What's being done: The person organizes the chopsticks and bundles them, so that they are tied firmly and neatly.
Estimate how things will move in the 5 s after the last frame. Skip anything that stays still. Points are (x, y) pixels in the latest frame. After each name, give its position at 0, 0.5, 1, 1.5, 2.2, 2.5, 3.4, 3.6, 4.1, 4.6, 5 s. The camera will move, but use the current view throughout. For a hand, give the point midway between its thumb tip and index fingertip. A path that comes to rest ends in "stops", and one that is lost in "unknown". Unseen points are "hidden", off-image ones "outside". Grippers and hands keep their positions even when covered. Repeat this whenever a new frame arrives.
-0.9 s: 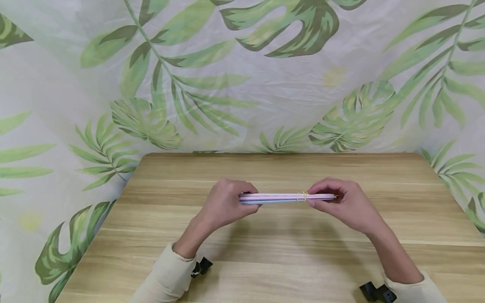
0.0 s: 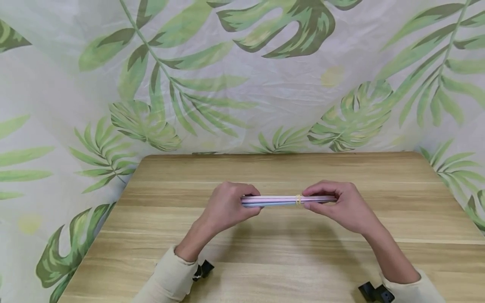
yellow rubber band: (299, 199) (299, 204) (299, 203) (296, 210) (295, 207) (295, 209) (289, 207) (285, 202) stops
left hand: (250, 203) (254, 207) (254, 206) (258, 211) (258, 210) (260, 210) (259, 209) (256, 206) (245, 208) (243, 204) (242, 202)
right hand: (294, 201) (288, 205) (292, 205) (283, 211) (286, 210) (283, 209) (288, 209) (295, 205) (297, 206) stops

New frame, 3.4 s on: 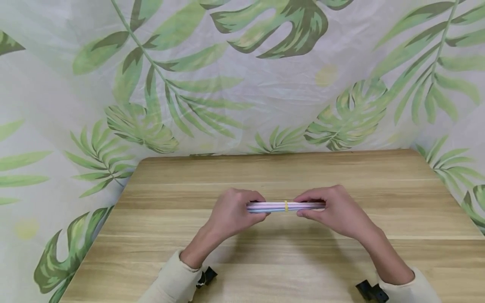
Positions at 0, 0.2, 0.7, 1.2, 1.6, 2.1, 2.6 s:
left hand: (257, 210) (253, 207) (243, 208) (240, 204) (239, 202) (239, 203) (237, 206)
right hand: (286, 208) (292, 204) (295, 205) (295, 203) (296, 203) (296, 203) (298, 206)

